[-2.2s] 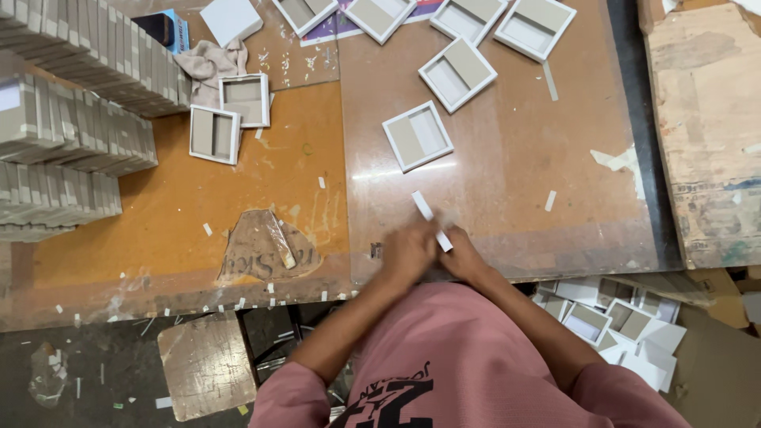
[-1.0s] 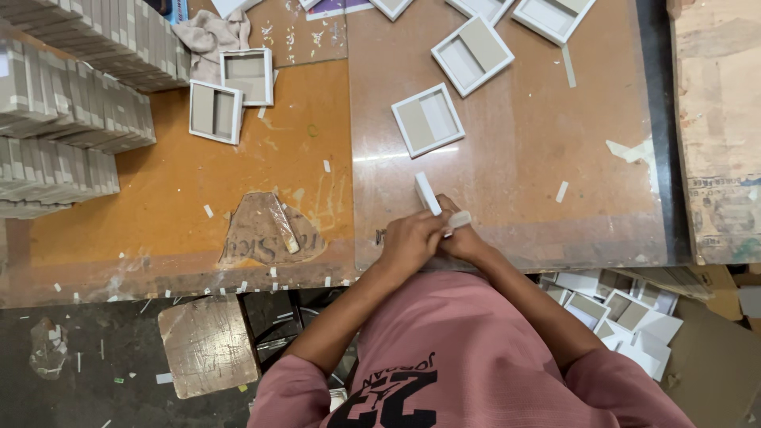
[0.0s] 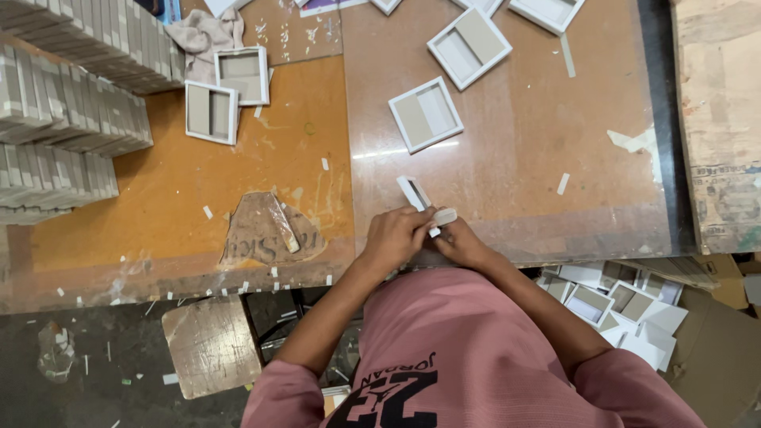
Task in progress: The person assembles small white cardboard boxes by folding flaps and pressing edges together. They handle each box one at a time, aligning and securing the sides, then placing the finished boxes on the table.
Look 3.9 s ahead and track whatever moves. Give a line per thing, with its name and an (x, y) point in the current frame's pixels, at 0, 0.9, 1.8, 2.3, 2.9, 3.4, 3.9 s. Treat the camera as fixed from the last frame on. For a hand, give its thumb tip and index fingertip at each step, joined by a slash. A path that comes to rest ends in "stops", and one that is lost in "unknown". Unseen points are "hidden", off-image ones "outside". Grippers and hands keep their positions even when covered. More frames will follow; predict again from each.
white cardboard box: (417, 204) (438, 214) (437, 213) (660, 318) (654, 323) (647, 329) (647, 329)
white cardboard box: (426, 114) (426, 114) (426, 114) (426, 114) (441, 104) (436, 148) (455, 194)
flat beige folding stick: (441, 218) (436, 200) (418, 228) (408, 244) (424, 362) (437, 238) (442, 191)
left hand: (427, 221)/(433, 205) (429, 219)/(433, 203) (430, 253)/(443, 242) (398, 251)/(407, 244) outside (389, 289)/(405, 267) (424, 205)/(434, 193)
right hand: (435, 236)/(427, 224) (441, 250)/(458, 188) (449, 252)/(451, 199) (620, 346)/(706, 317) (400, 150)/(411, 133) (412, 179)/(434, 155) (454, 228)/(447, 195)

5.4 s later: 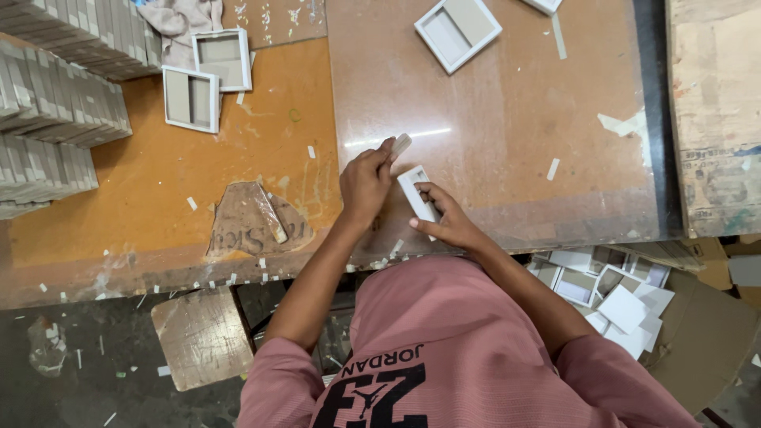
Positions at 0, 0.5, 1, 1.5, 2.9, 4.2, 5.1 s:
white cardboard box: (420, 200) (412, 192) (420, 191) (422, 188) (440, 199) (421, 212) (418, 214)
flat beige folding stick: (397, 147) (439, 206) (407, 160) (419, 192) (416, 184) (438, 216) (425, 193)
left hand: (390, 158)/(393, 144) (422, 216)/(433, 200) (399, 174)/(405, 168) (416, 191)/(427, 181) (404, 195)/(408, 179) (432, 225)/(432, 207) (417, 200)/(416, 190)
right hand: (416, 224)/(415, 194) (421, 228)/(417, 201) (426, 219)/(423, 197) (432, 214)/(422, 203) (439, 223)/(447, 183) (428, 231)/(426, 204) (423, 244)/(423, 225)

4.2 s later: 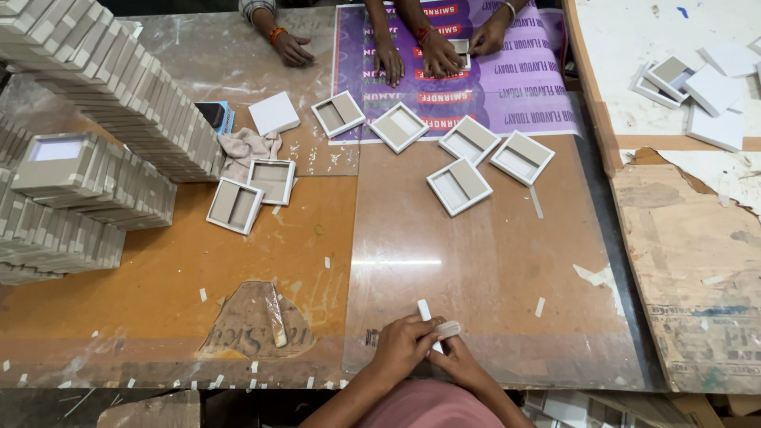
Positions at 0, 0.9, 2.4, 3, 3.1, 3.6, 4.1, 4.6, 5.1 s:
white cardboard box: (429, 326) (428, 325) (435, 325) (451, 295) (452, 298) (446, 301) (449, 312) (441, 309) (526, 385)
flat beige folding stick: (446, 329) (435, 308) (421, 297) (449, 292) (449, 294) (442, 283) (454, 278) (442, 303) (426, 358)
left hand: (440, 336)/(441, 321) (428, 313)/(427, 305) (425, 302)/(428, 292) (440, 296)/(448, 291) (442, 294)/(447, 292) (437, 292)/(440, 284) (446, 282)/(453, 274) (428, 317)/(435, 306) (412, 358)/(422, 355)
right hand: (429, 352)/(428, 326) (426, 362)/(427, 342) (428, 360)/(429, 336) (444, 356)/(483, 306) (443, 346)/(468, 300) (424, 322)/(462, 294) (435, 347)/(461, 293) (434, 348)/(470, 298) (510, 422)/(563, 397)

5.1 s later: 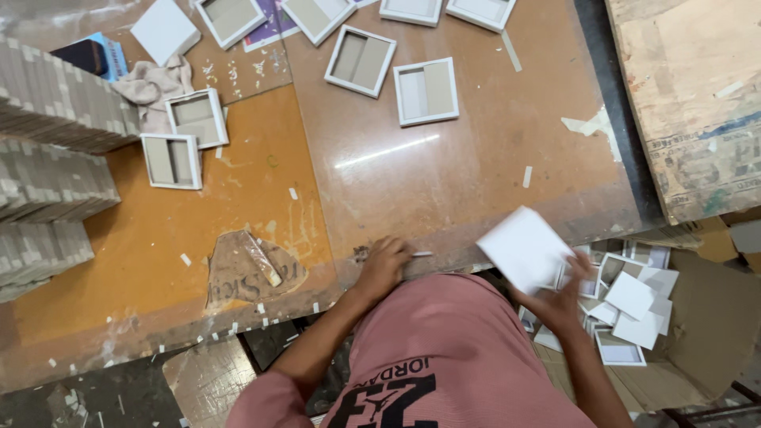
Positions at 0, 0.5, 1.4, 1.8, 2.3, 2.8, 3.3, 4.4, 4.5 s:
white cardboard box: (526, 250) (557, 262) (617, 286) stops
white cardboard box: (426, 92) (426, 92) (429, 207) (429, 205) (615, 277) (657, 338) stops
white cardboard box: (360, 61) (360, 61) (360, 61) (360, 61) (360, 61) (360, 61) (364, 103) (387, 213) (388, 212)
flat beige folding stick: (417, 254) (403, 238) (402, 189) (402, 189) (398, 238) (400, 232) (388, 242) (365, 201) (363, 200)
left hand: (402, 259)/(412, 253) (394, 250)/(399, 238) (388, 197)/(397, 188) (389, 198)/(396, 194) (387, 250)/(395, 242) (391, 243)/(397, 233) (378, 251)/(382, 244) (355, 216)/(358, 210) (354, 218)/(355, 204)
right hand: (511, 288)/(563, 258) (456, 190)/(465, 163) (421, 237)/(439, 220) (421, 242)/(439, 226) (569, 289)/(585, 289) (439, 166)/(438, 150) (346, 138)/(348, 106) (397, 248)/(388, 213) (395, 247)/(390, 213)

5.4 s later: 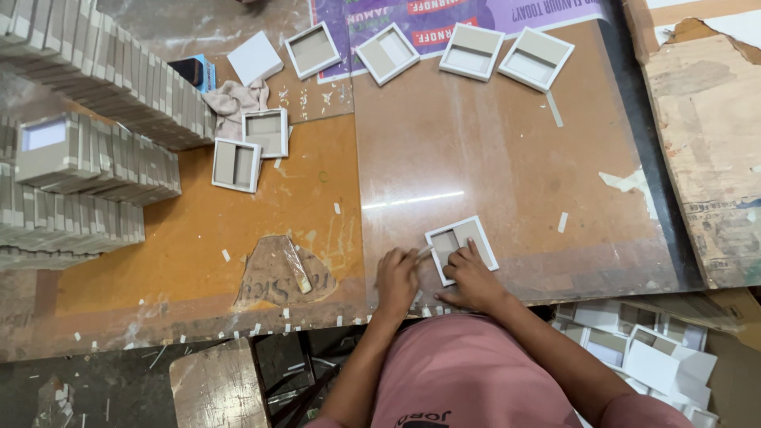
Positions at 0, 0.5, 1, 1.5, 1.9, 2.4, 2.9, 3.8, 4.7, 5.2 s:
white cardboard box: (461, 248) (467, 248) (450, 245) (448, 247) (452, 253) (454, 247) (455, 245) (468, 258) (472, 261) (474, 264)
flat beige folding stick: (422, 253) (444, 284) (412, 268) (444, 255) (420, 261) (461, 261) (437, 206) (415, 193) (478, 258) (434, 201)
left hand: (412, 266)/(417, 251) (427, 295)/(434, 285) (402, 284)/(404, 267) (429, 272)/(435, 255) (409, 275)/(414, 260) (442, 272)/(454, 263) (426, 219)/(436, 205) (413, 201)/(410, 191) (455, 272)/(472, 264) (422, 218)/(430, 192)
right hand: (441, 295)/(449, 278) (443, 290)/(455, 276) (452, 278)/(449, 265) (437, 290)/(454, 271) (447, 277)/(450, 278) (461, 274)/(453, 269) (461, 281)/(461, 275) (460, 286)/(464, 263) (482, 261)/(466, 260) (479, 269)/(467, 258)

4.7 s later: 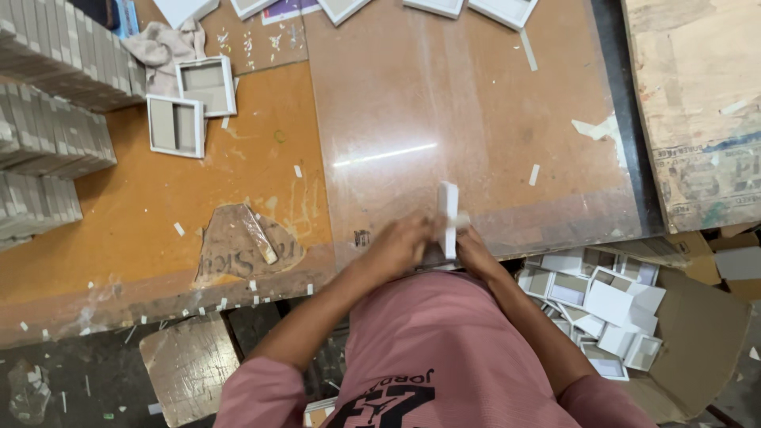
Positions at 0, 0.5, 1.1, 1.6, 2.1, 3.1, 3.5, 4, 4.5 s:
white cardboard box: (447, 220) (449, 224) (441, 216) (430, 222) (425, 219) (408, 220) (401, 210) (414, 208) (411, 211)
flat beige folding stick: (453, 221) (406, 160) (460, 234) (428, 202) (421, 213) (432, 230) (402, 230) (373, 212) (379, 208)
left hand: (429, 237)/(447, 228) (393, 179)/(402, 150) (429, 236)/(454, 226) (411, 223)/(421, 216) (415, 225)/(415, 207) (410, 239)/(431, 222) (390, 239)/(385, 252) (368, 225)/(367, 214) (371, 220)/(372, 206)
right hand: (458, 219)/(441, 219) (454, 229)/(442, 217) (429, 246)/(427, 216) (430, 252)/(428, 227) (431, 227)/(417, 222) (405, 258)/(407, 250) (409, 246)/(405, 243) (396, 243)/(393, 213) (403, 227)/(422, 192)

